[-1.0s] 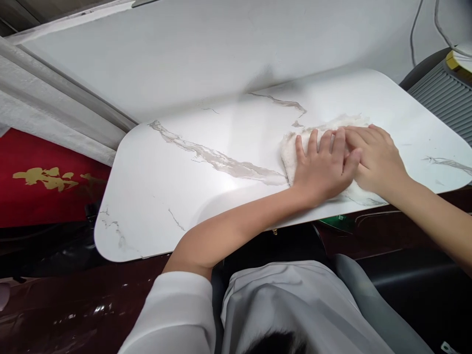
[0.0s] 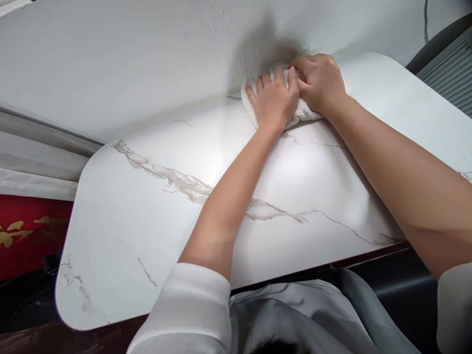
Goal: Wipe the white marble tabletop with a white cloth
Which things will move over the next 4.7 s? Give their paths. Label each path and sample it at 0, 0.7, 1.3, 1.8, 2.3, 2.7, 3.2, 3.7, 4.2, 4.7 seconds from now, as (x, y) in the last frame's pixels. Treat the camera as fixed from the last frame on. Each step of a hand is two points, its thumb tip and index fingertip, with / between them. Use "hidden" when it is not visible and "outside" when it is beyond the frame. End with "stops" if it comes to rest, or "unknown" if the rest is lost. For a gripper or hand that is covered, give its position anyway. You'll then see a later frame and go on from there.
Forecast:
white cloth: (284, 96) (287, 101) (345, 192) (365, 197) (340, 136) (329, 98) (327, 83) (328, 85) (360, 109) (409, 165)
left hand: (290, 70)/(287, 73) (298, 81)/(288, 79) (392, 197)/(369, 159) (414, 205)/(379, 163) (348, 123)/(348, 107) (338, 86)/(333, 76) (335, 60)/(333, 53) (340, 66)/(332, 56) (374, 104)/(365, 87) (437, 162)/(420, 133)
right hand: (286, 72)/(289, 74) (296, 81)/(290, 79) (361, 189)/(340, 160) (384, 192)/(362, 165) (353, 123)/(337, 108) (346, 83)/(331, 74) (342, 57)/(331, 51) (343, 66)/(336, 55) (378, 99)/(367, 81) (434, 152)/(414, 124)

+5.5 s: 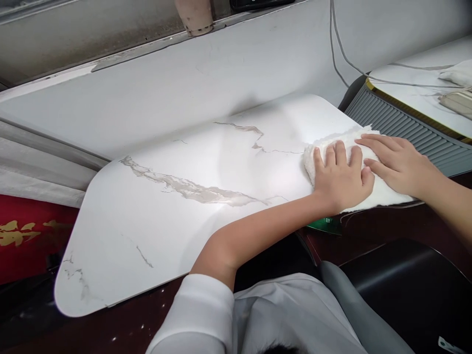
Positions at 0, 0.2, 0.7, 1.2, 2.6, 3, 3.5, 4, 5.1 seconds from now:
white cloth: (355, 171) (337, 151) (299, 114) (292, 109) (296, 188) (280, 172) (258, 133) (249, 124) (261, 180)
left hand: (364, 167)/(354, 147) (340, 147)/(334, 131) (303, 107)/(300, 99) (293, 99)/(292, 91) (300, 185)/(296, 168) (280, 165)/(281, 151) (255, 128)/(261, 120) (245, 114)/(252, 108) (253, 173)/(255, 158)

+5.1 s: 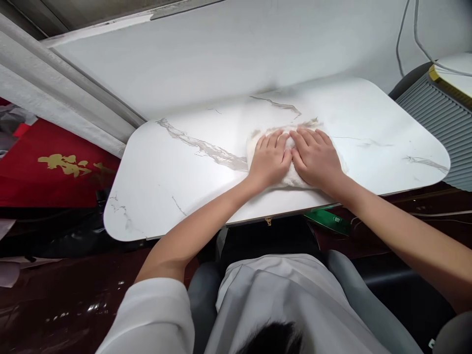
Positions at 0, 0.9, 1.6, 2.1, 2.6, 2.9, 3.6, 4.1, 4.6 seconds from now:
white cloth: (292, 157) (262, 163) (239, 115) (238, 109) (238, 123) (236, 156) (232, 189) (213, 173) (194, 134)
left hand: (286, 149)/(289, 136) (258, 154)/(262, 142) (232, 110)/(238, 103) (230, 103)/(237, 97) (233, 119)/(238, 111) (229, 149)/(234, 137) (222, 188)/(226, 170) (203, 170)/(205, 156) (185, 130)/(188, 123)
right hand: (293, 149)/(288, 132) (264, 153)/(260, 139) (236, 106)/(237, 103) (238, 100)/(237, 96) (237, 117)/(237, 108) (234, 149)/(234, 133) (228, 189)/(226, 167) (207, 171)/(204, 156) (192, 127)/(195, 122)

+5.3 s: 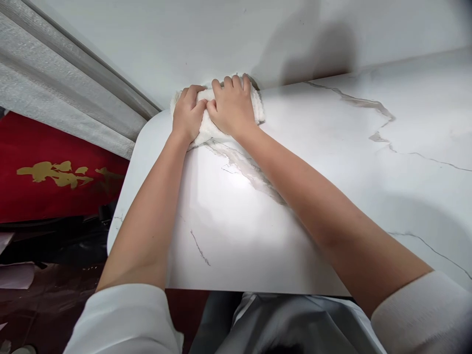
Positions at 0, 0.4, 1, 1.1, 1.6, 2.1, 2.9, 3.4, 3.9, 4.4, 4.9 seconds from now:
white cloth: (214, 113) (214, 115) (198, 171) (195, 185) (173, 234) (161, 189) (177, 123) (178, 118) (178, 119) (177, 153) (200, 236)
left hand: (204, 101)/(207, 90) (203, 106)/(205, 94) (185, 169)/(189, 150) (180, 183)/(184, 162) (156, 234)/(161, 207) (148, 181)/(152, 164) (166, 119)/(167, 108) (165, 112)/(168, 101) (166, 111)/(167, 100) (165, 150)/(168, 134) (184, 238)/(185, 211)
right hand: (206, 85)/(218, 89) (208, 97)/(217, 95) (191, 169)/(199, 148) (186, 184)/(194, 160) (157, 246)/(160, 208) (149, 187)/(150, 164) (168, 118)/(171, 109) (167, 107)/(171, 101) (168, 111)/(172, 102) (168, 151)/(170, 134) (188, 249)/(184, 214)

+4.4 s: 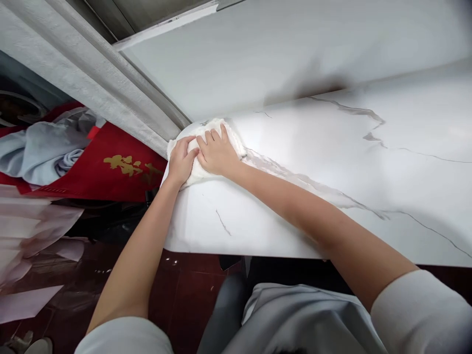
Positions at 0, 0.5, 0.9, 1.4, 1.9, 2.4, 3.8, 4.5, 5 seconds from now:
white cloth: (204, 152) (223, 213) (231, 205) (238, 150) (242, 127) (244, 118) (307, 198) (301, 153) (295, 117)
left hand: (196, 150)/(198, 138) (211, 213)/(212, 193) (220, 200)/(222, 182) (230, 148)/(232, 137) (236, 121)/(239, 114) (236, 112)/(238, 105) (300, 191)/(301, 172) (298, 146)/(303, 132) (292, 108)/(295, 100)
right hand: (199, 150)/(200, 138) (215, 220)/(211, 195) (224, 204)/(220, 185) (234, 147)/(228, 139) (244, 120)/(238, 115) (241, 109)/(241, 107) (310, 200)/(297, 176) (305, 137)/(295, 136) (292, 100)/(288, 102)

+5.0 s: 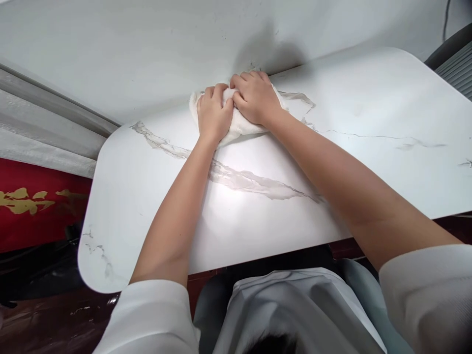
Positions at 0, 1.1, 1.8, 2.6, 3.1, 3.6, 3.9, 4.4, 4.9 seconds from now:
white cloth: (236, 109) (249, 126) (273, 170) (262, 125) (257, 107) (253, 98) (252, 98) (263, 110) (295, 164)
left hand: (229, 99)/(231, 90) (241, 121)/(243, 108) (265, 163)/(263, 145) (257, 120)/(258, 108) (251, 101)/(253, 90) (255, 84)/(251, 74) (257, 80)/(251, 73) (257, 107)/(259, 93) (289, 160)/(282, 138)
right hand: (225, 91)/(227, 93) (250, 112)/(245, 109) (278, 160)/(266, 148) (264, 113)/(256, 110) (251, 90)/(252, 92) (258, 80)/(251, 78) (260, 79)/(249, 80) (269, 102)/(260, 95) (303, 153)/(286, 138)

